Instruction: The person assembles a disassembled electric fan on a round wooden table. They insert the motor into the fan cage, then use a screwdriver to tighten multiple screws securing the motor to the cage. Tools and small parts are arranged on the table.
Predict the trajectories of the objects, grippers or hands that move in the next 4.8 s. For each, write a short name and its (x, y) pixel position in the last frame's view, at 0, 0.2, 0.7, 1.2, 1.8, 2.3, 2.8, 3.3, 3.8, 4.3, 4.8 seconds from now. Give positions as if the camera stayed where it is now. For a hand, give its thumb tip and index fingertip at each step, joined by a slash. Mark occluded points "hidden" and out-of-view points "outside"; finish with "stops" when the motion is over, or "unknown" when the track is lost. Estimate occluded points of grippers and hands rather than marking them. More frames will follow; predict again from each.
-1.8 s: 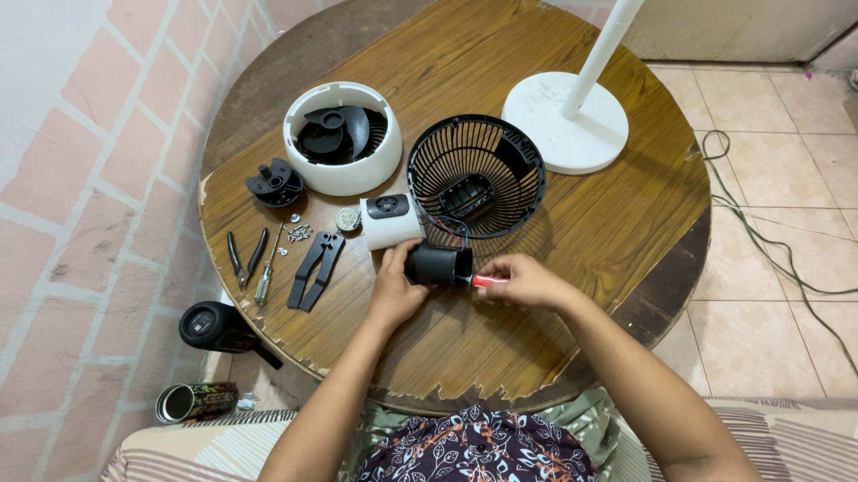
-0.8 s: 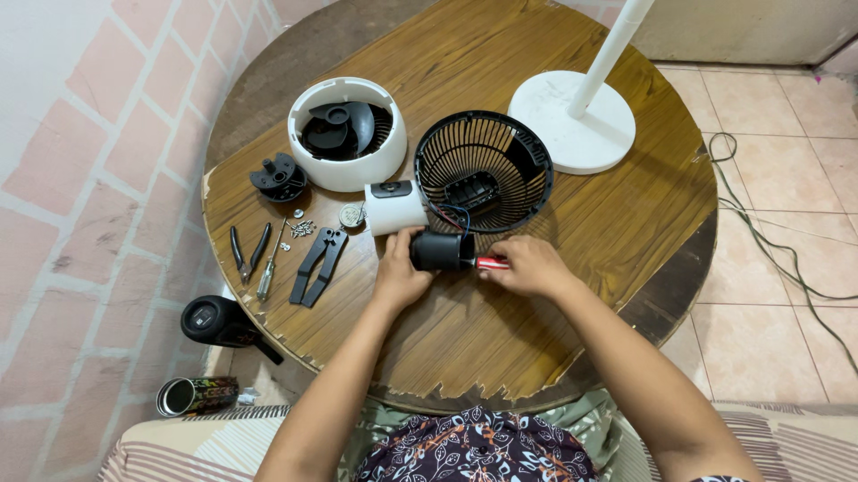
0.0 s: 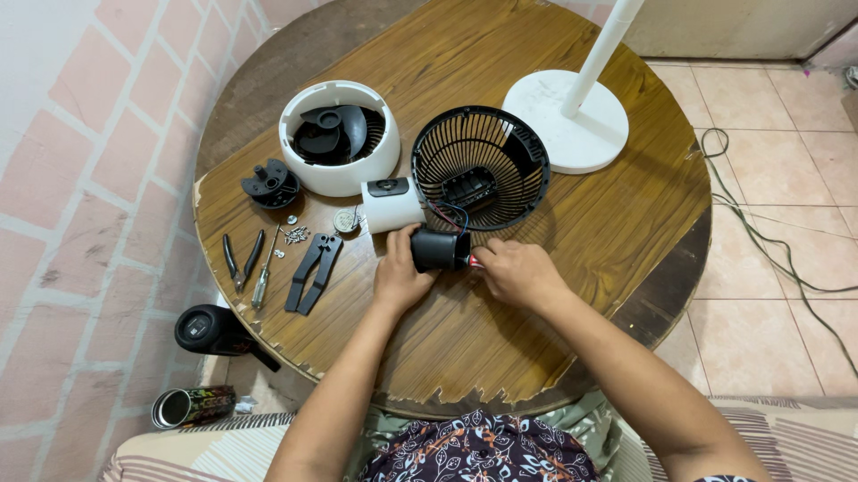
red and white handled screwdriver: (479, 262) (478, 261) (484, 250) (484, 237) (483, 244) (480, 243) (480, 247) (479, 246) (485, 246) stops
black cylindrical fan motor: (440, 250) (439, 248) (439, 237) (441, 225) stops
left hand: (437, 268)/(416, 224) (438, 269)/(416, 223) (442, 259)/(413, 216) (443, 248)/(415, 206) stops
right hand: (483, 269)/(481, 252) (476, 272)/(482, 256) (488, 258)/(488, 247) (479, 247)/(485, 236) (492, 252)/(478, 234) (489, 253)/(476, 240) (481, 255)/(481, 239) (478, 251)/(476, 246) (491, 256)/(491, 244) (487, 252)/(474, 234) (480, 253)/(474, 239)

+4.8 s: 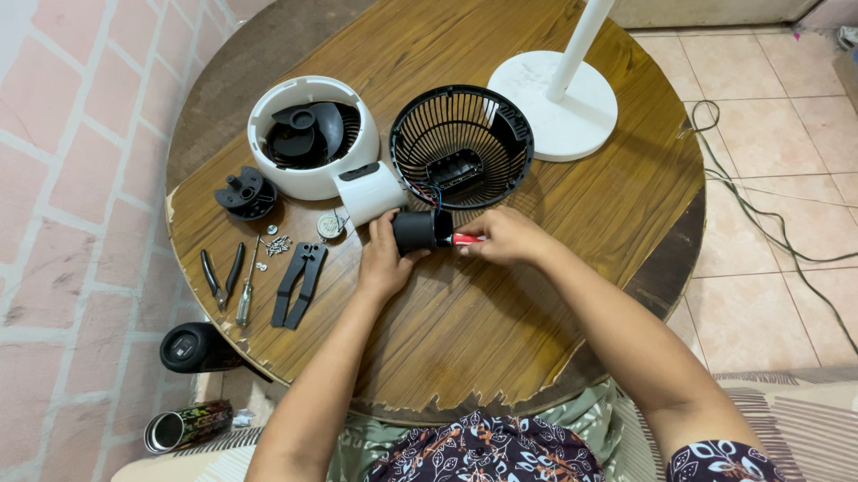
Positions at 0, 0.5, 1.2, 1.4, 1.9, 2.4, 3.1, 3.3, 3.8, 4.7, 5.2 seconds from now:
red and white handled screwdriver: (466, 240) (468, 241) (464, 239) (463, 236) (463, 235) (467, 239) (559, 242) (564, 237) (566, 248) stops
black cylindrical fan motor: (421, 230) (422, 232) (422, 235) (423, 234) (424, 236) (422, 235) (419, 231) (420, 228) (416, 230) (410, 244) (411, 245)
right hand: (463, 254)/(457, 238) (463, 255)/(457, 237) (463, 255)/(460, 240) (461, 254)/(457, 242) (458, 255)/(458, 247) (462, 257)/(461, 246) (557, 255)/(559, 238) (559, 248)/(565, 232) (521, 241)/(528, 224) (432, 258)/(440, 223) (433, 256)/(439, 225)

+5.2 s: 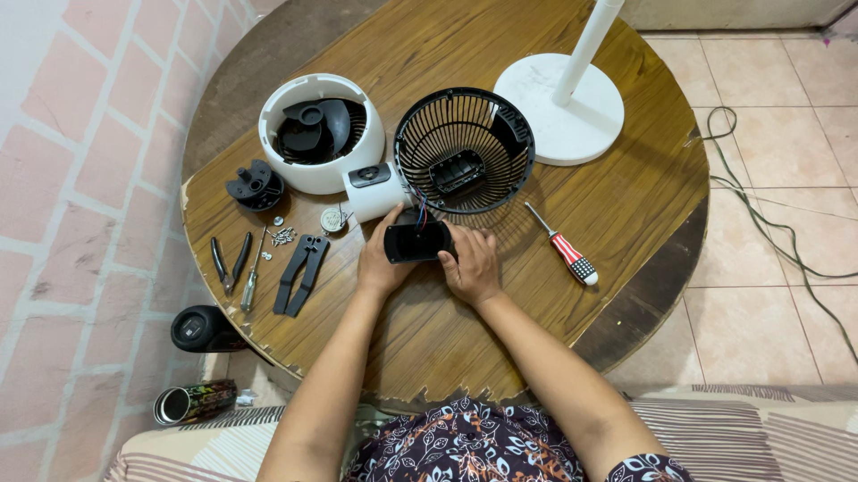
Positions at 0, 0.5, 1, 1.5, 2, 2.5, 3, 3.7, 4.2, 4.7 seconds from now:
black cylindrical fan motor: (417, 240) (424, 240) (412, 239) (391, 244) (388, 224) (425, 221) (449, 246) (468, 237) (476, 226) (485, 237)
black fan cage: (464, 151) (464, 151) (464, 151) (468, 160) (467, 187) (470, 236) (472, 251) (477, 260) (471, 257) (470, 263)
left hand: (423, 254)/(400, 204) (423, 254)/(400, 205) (422, 258)/(388, 219) (412, 259)/(380, 234) (406, 248)/(355, 208) (438, 242)/(400, 196) (445, 263)/(434, 219) (448, 282)/(397, 197) (407, 261)/(403, 203) (405, 261)/(406, 203)
right hand: (438, 252)/(446, 221) (452, 240)/(453, 223) (470, 237)/(485, 217) (506, 220)/(497, 211) (486, 267)/(474, 254) (469, 321)/(464, 305) (466, 278)/(468, 233) (472, 268)/(487, 223) (483, 256)/(494, 202) (489, 267)/(492, 208)

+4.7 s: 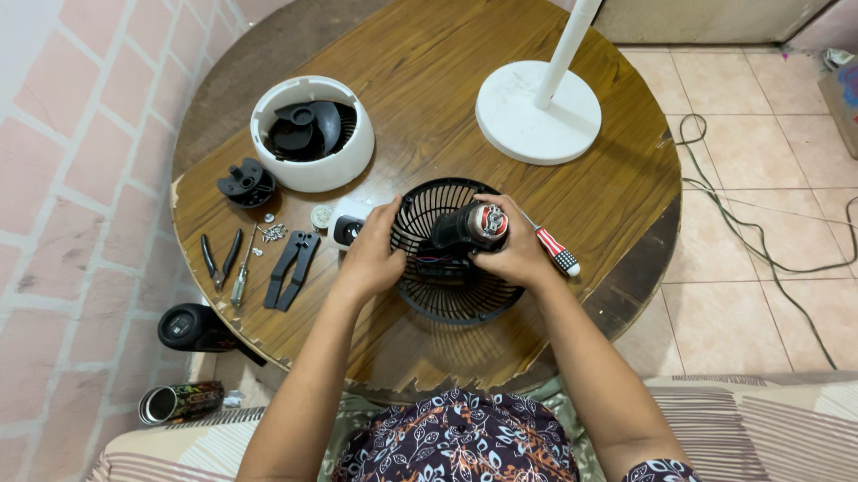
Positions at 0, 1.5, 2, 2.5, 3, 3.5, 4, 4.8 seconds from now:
black cylindrical fan motor: (471, 226) (463, 244) (464, 250) (466, 249) (464, 244) stops
left hand: (395, 251)/(396, 195) (396, 258)/(404, 256) (405, 264)/(409, 265) (407, 264)/(408, 268) (405, 256)/(407, 245) (408, 257)/(409, 250) (405, 260)/(407, 255) (400, 258)/(398, 241)
right hand: (474, 255)/(476, 199) (476, 269)/(471, 214) (476, 274)/(469, 223) (478, 274)/(472, 223) (474, 265)/(473, 217) (474, 264)/(472, 217) (475, 264)/(472, 214) (472, 267)/(465, 217)

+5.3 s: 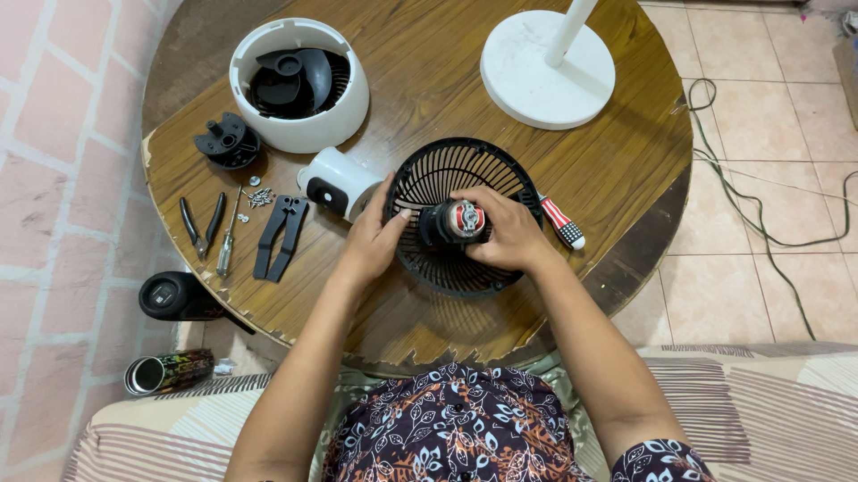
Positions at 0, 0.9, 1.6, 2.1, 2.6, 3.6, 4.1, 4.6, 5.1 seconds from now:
left hand: (405, 211)/(390, 172) (391, 216)/(380, 174) (384, 197)/(375, 170) (392, 208)/(382, 178) (393, 209)/(387, 176) (401, 215)/(393, 178) stops
right hand: (472, 247)/(458, 196) (471, 248)/(456, 181) (504, 206)/(488, 185) (432, 231)/(460, 178) (472, 236)/(469, 191) (451, 224)/(473, 190) (480, 242)/(462, 208) (494, 243)/(462, 214) (490, 240)/(458, 176)

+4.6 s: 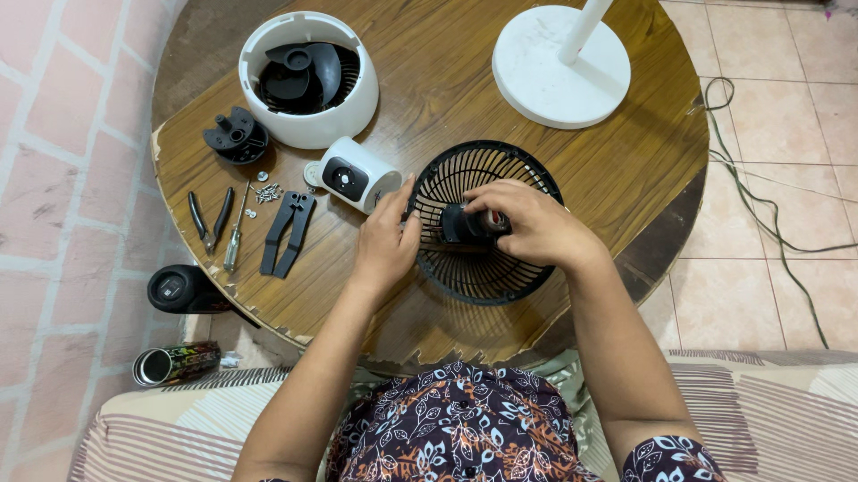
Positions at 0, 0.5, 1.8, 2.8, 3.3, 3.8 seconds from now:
black cylindrical fan motor: (473, 224) (471, 217) (471, 215) (483, 178) (485, 174) (474, 175)
black fan cage: (485, 222) (483, 216) (479, 216) (491, 178) stops
left hand: (414, 213)/(410, 174) (409, 213)/(402, 175) (407, 210)/(397, 175) (401, 206)/(375, 170) (409, 209)/(392, 179) (386, 217)/(370, 182)
right hand: (505, 241)/(473, 211) (500, 238)/(469, 173) (473, 241)/(485, 174) (475, 199)/(502, 140) (476, 196)/(516, 134) (461, 205)/(492, 140)

